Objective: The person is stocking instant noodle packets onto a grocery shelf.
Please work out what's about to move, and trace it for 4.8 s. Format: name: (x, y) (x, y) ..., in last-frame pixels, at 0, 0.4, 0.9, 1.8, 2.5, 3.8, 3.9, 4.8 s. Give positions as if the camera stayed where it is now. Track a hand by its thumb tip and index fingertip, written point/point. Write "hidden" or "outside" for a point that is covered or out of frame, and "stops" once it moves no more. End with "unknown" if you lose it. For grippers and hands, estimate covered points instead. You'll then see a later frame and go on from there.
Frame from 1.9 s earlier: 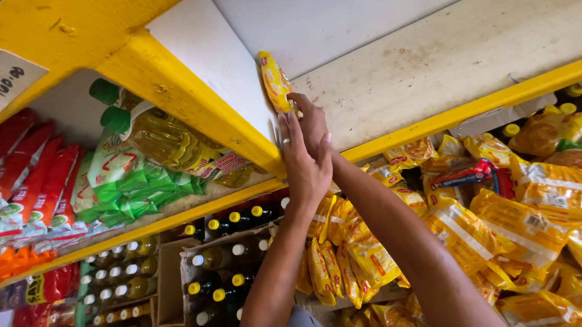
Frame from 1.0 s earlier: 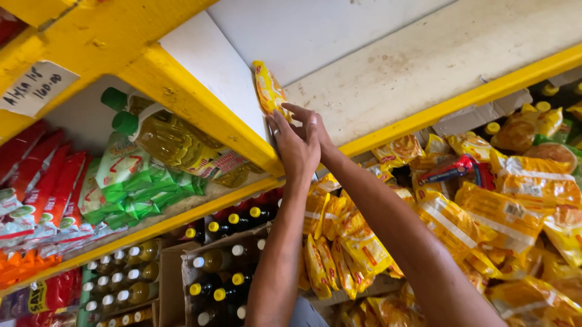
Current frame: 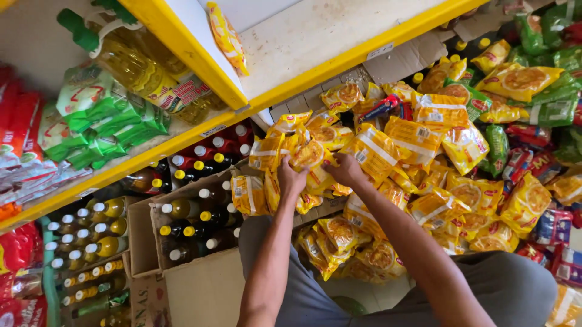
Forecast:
yellow instant noodle packet: (314, 163) (326, 179) (338, 172) (353, 161) (364, 170) (340, 174) (340, 175) (325, 153)
left hand: (308, 166)/(289, 156) (312, 171)/(312, 155) (320, 169)/(319, 161) (312, 169)/(310, 160) (328, 175)/(321, 166) (301, 138)/(301, 135) (301, 138)/(302, 135) (294, 125)/(295, 125)
right hand: (322, 167)/(333, 157) (338, 170)/(334, 164) (352, 176)/(349, 163) (383, 147)/(373, 138) (391, 145)/(385, 131) (351, 184)/(345, 164) (354, 184)/(347, 164) (354, 175)/(368, 135)

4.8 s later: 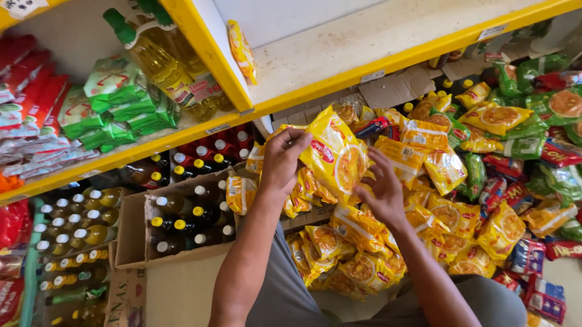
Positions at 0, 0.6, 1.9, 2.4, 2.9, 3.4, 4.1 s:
yellow instant noodle packet: (335, 154) (323, 105) (260, 76) stops
left hand: (309, 135)/(309, 135) (304, 98)/(303, 83) (268, 90)/(246, 78) (268, 92)/(248, 85) (268, 94)/(249, 87) (284, 114)/(273, 107) (340, 200)/(334, 199)
right hand: (356, 186)/(370, 152) (321, 141)/(331, 117) (267, 94)/(264, 80) (263, 91)/(259, 79) (264, 93)/(266, 79) (284, 114)/(288, 99) (341, 209)/(350, 194)

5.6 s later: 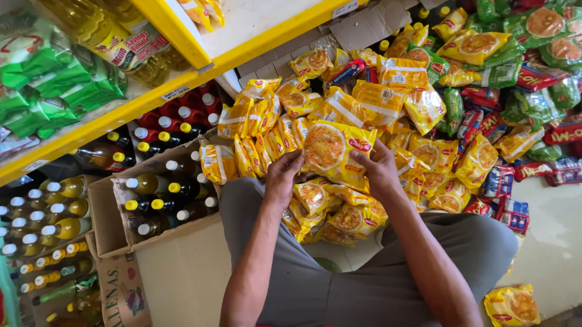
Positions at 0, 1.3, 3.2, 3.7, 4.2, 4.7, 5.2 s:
yellow instant noodle packet: (338, 153) (338, 174) (344, 165) (345, 161) (322, 167) (325, 154) (307, 136)
left hand: (301, 158)/(303, 152) (307, 177)/(309, 164) unknown
right hand: (352, 152)/(353, 138) (362, 150)/(356, 149) (358, 154)/(357, 155) (344, 158)/(355, 144) (334, 173)/(329, 161) (341, 159)/(342, 144) (320, 172)/(332, 138)

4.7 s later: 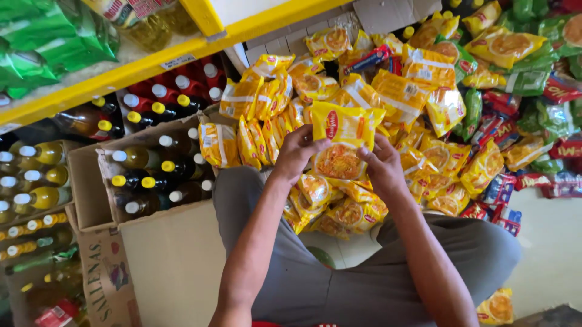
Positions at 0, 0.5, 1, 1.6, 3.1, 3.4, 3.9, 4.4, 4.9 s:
yellow instant noodle packet: (342, 141) (327, 118) (334, 116) (266, 4) outside outside outside outside outside
left hand: (328, 141)/(328, 132) (314, 120)/(311, 109) (325, 113)/(325, 107) (311, 56)/(299, 14) outside outside outside (310, 88)/(302, 76) (324, 169)/(317, 165)
right hand: (361, 149)/(363, 131) (336, 161)/(359, 126) (350, 153)/(354, 131) (312, 59)/(324, 31) outside outside outside (319, 95)/(327, 76) (322, 188)/(327, 173)

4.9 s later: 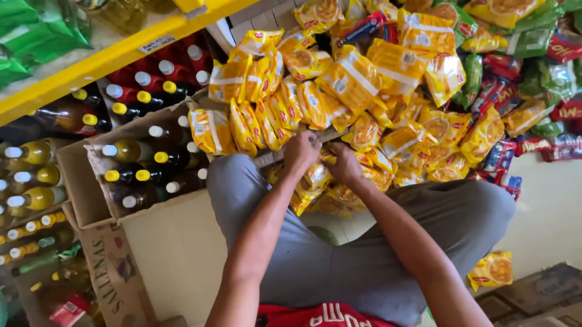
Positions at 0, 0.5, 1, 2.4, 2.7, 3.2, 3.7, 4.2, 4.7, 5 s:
yellow instant noodle packet: (318, 169) (313, 163) (316, 158) (358, 125) (357, 125) (354, 125) (352, 98) outside outside outside
left hand: (321, 141)/(314, 138) (312, 155)/(302, 151) (318, 153)/(316, 154) (319, 125)/(320, 122) (323, 129)/(322, 120) (325, 131)/(329, 119) (329, 124)/(320, 107) (332, 38)/(309, 21) outside outside
right hand: (321, 161)/(324, 145) (323, 177)/(318, 158) (313, 181)/(310, 164) (384, 127)/(380, 112) (394, 118)/(379, 118) (395, 116)/(382, 117) (364, 137)/(382, 116) (328, 67)/(340, 23) outside outside

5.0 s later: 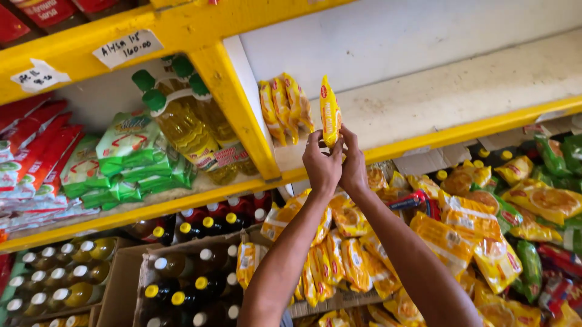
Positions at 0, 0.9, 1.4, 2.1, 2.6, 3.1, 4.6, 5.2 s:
yellow instant noodle packet: hidden hidden hidden hidden (352, 255) (352, 237) (386, 263) (391, 264)
left hand: (341, 138)/(328, 132) (332, 128)/(324, 126) (331, 131)/(326, 128) (333, 137)/(324, 133) (336, 207)/(327, 203) (341, 236)/(333, 234) (355, 251)/(360, 246) (356, 253)/(360, 252)
right hand: (328, 152)/(343, 126) (331, 132)/(334, 117) (328, 133)/(332, 113) (337, 145)/(344, 129) (346, 214)/(357, 199) (345, 258)/(360, 232) (411, 254)/(405, 253) (420, 250)/(413, 252)

